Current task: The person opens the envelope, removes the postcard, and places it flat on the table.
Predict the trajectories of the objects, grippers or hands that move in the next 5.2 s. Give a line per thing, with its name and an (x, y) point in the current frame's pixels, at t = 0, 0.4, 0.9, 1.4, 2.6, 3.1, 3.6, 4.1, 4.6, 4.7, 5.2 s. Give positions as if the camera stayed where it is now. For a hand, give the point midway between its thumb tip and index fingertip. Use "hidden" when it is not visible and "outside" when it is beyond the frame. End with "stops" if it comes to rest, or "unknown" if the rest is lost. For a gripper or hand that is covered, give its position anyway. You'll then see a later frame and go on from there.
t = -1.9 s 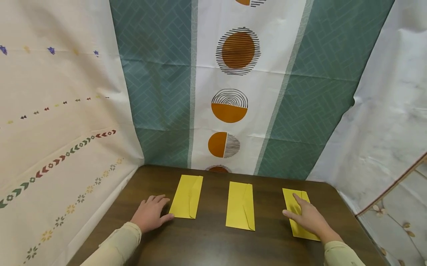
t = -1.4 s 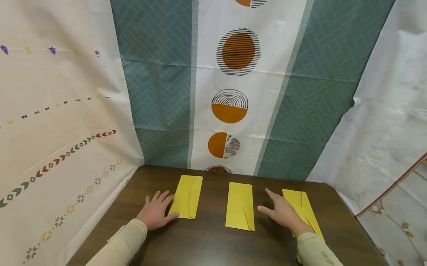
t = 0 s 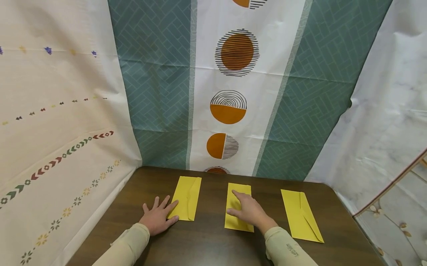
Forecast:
right hand: (227, 202) (213, 204) (202, 205) (194, 207) (188, 209) (188, 208) (189, 208) (191, 208) (192, 207) stops

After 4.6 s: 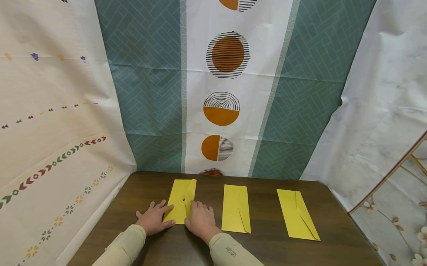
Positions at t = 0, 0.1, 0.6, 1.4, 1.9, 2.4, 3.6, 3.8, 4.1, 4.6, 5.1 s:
right hand: (187, 210) (188, 210) (190, 210) (198, 205) (197, 207) (198, 208) (196, 211) stops

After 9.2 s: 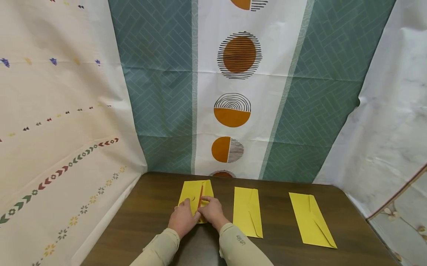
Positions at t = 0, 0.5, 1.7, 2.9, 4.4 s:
red-orange postcard: (200, 198) (206, 200) (207, 202) (209, 203) (228, 198)
right hand: (197, 205) (210, 203) (209, 207) (211, 207) (232, 201)

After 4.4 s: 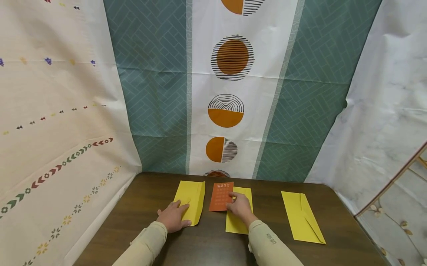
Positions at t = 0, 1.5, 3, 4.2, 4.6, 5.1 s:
red-orange postcard: (222, 197) (210, 202) stops
left hand: (187, 215) (187, 214) (184, 208) (228, 225) (235, 236) (236, 238)
right hand: (225, 200) (211, 206) (233, 202) (249, 203) (249, 207) (247, 213)

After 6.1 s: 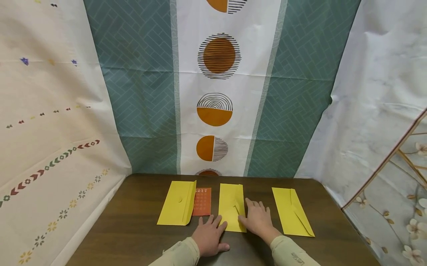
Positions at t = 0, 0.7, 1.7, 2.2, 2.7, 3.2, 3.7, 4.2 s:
right hand: (242, 208) (250, 209) (249, 217) (247, 218) (248, 214) (248, 215) (244, 215) (240, 215)

